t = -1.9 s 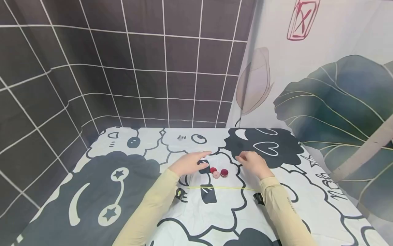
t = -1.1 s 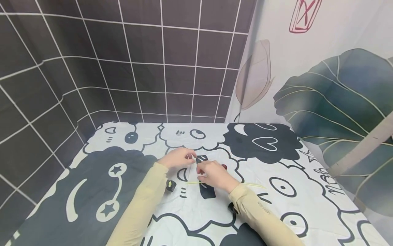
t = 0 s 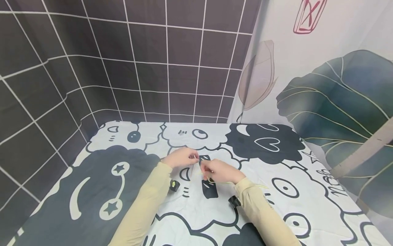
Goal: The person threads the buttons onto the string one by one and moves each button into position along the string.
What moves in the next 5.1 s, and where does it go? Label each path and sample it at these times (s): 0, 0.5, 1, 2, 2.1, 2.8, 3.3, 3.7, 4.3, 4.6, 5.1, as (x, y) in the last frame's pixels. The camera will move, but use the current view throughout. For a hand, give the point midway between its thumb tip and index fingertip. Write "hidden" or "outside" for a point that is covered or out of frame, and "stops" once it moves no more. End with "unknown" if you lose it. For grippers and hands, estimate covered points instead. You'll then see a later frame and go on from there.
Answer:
pinkish-tan button: (218, 170) (218, 170) (218, 170) (217, 170) (217, 169) (216, 155) (218, 152) stops
left hand: (201, 161) (203, 165) (216, 168) (221, 172) (221, 171) (221, 157) (221, 154) stops
right hand: (206, 174) (221, 163) (225, 161) (229, 160) (228, 160) (229, 155) (228, 154) (227, 155) (226, 156) (225, 156) (224, 153)

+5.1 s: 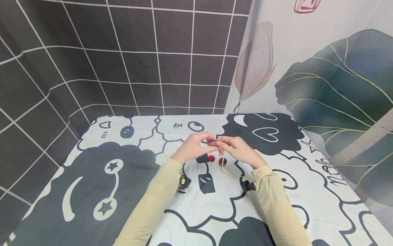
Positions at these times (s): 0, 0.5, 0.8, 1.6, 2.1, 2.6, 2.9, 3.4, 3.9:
yellow string: (228, 174) (228, 174) (228, 173) (229, 171) (230, 167) (231, 166) stops
pinkish-tan button: (217, 144) (215, 143) (217, 145) (217, 146) (223, 149) (230, 161) (232, 163) (235, 165) (237, 167)
left hand: (220, 146) (218, 145) (219, 146) (215, 143) (211, 143) (208, 141) (206, 143) (203, 141) (201, 140)
right hand: (220, 147) (220, 148) (221, 147) (223, 147) (228, 151) (236, 163) (239, 165) (243, 167) (245, 170)

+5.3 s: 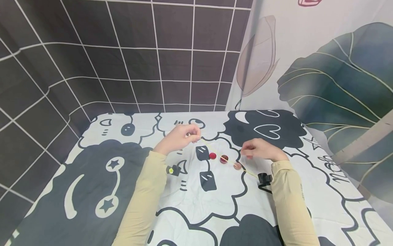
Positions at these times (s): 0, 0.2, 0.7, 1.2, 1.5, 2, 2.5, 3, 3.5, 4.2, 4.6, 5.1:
bright red button: (212, 156) (212, 156) (212, 156) (212, 156) (212, 156) (212, 156) (212, 157) (212, 158) (213, 158) (210, 140) stops
left hand: (201, 138) (202, 138) (204, 139) (208, 141) (210, 143) (217, 156) (218, 161) (217, 162) (218, 159) (214, 142) stops
right hand: (245, 155) (236, 148) (210, 142) (211, 144) (214, 145) (217, 144) (218, 146) (219, 148) (220, 148) (224, 140) (222, 142) (221, 144)

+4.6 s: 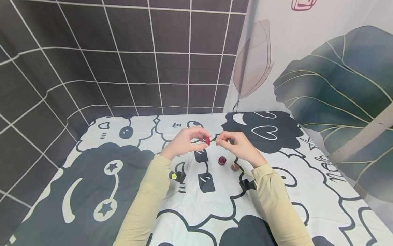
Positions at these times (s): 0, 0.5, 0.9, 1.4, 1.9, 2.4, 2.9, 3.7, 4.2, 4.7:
yellow string: (233, 161) (233, 162) (233, 162) (231, 164) (229, 164) (226, 165) (224, 164) (228, 159) stops
bright red button: (208, 141) (209, 141) (210, 142) (211, 142) (213, 143) (213, 148) (216, 145) (224, 155) (231, 160) (233, 164)
right hand: (220, 144) (219, 146) (218, 146) (217, 148) (218, 146) (219, 150) (222, 148) (231, 157) (238, 161) (240, 164)

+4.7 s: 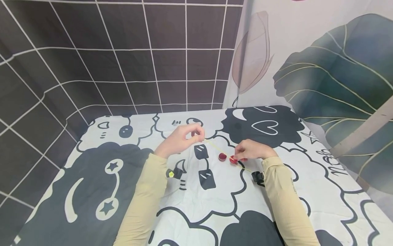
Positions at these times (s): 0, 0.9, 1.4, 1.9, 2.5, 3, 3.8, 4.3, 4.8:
left hand: (205, 140) (203, 138) (204, 139) (206, 139) (209, 139) (214, 142) (229, 161) (228, 168) (227, 163)
right hand: (240, 160) (247, 162) (240, 150) (226, 141) (212, 141) (217, 141) (223, 139) stops

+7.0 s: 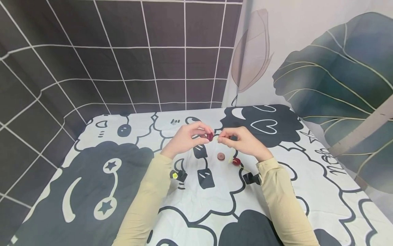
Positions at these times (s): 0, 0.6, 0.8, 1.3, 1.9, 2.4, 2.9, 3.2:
left hand: (212, 138) (214, 139) (214, 139) (216, 140) (218, 142) (220, 143) (218, 142) (215, 137)

